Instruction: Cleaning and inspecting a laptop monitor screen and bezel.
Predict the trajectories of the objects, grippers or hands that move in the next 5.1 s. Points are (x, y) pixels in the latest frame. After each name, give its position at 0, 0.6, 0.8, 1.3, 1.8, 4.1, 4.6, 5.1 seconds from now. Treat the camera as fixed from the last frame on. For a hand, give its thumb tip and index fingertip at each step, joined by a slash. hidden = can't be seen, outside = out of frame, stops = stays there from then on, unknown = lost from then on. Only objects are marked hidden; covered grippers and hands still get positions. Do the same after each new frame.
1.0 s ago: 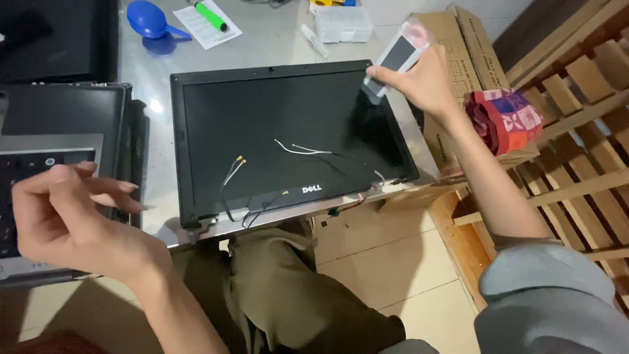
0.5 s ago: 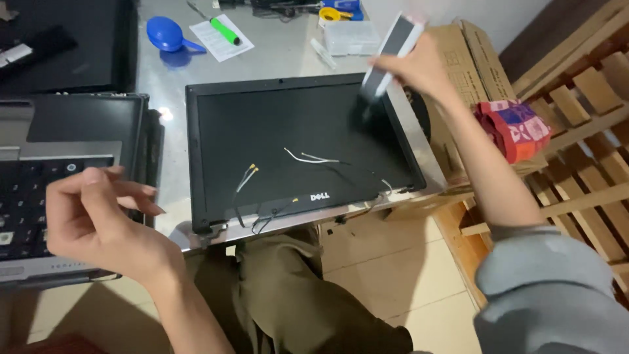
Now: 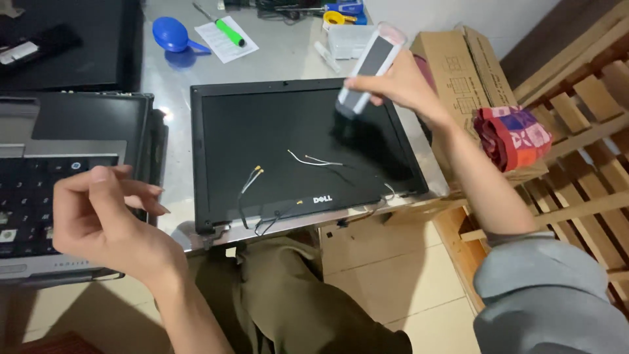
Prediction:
white and grey screen cleaner bottle: (371, 69) (347, 75) (338, 73) (328, 57) (316, 56) (204, 159) (212, 156) (206, 157)
left hand: (94, 169)/(127, 185) (95, 166)/(121, 179) (93, 168)/(124, 184) (95, 171)/(118, 178) (89, 170)/(116, 177) (233, 167)/(203, 137) (238, 161)/(208, 138) (231, 158)/(198, 136)
right hand: (356, 74)/(363, 54) (332, 81)/(340, 71) (320, 80)/(330, 62) (310, 77)/(324, 46) (302, 88)/(307, 61) unknown

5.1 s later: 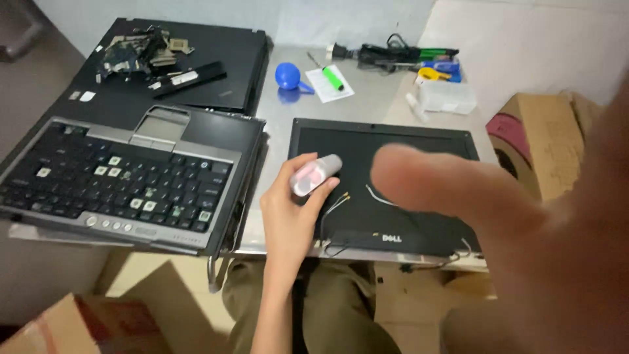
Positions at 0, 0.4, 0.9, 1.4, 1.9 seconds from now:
white and grey screen cleaner bottle: (316, 174) (317, 169) (370, 103) (343, 98) (323, 97)
left hand: (334, 179)/(313, 157) (332, 176)/(314, 157) (287, 166)/(260, 141) (242, 165)/(263, 164) (203, 179)/(259, 161)
right hand: (458, 206)/(495, 109) (331, 191)/(310, 141) (357, 116)/(368, 105) (329, 115)/(335, 111) (309, 114)/(318, 103)

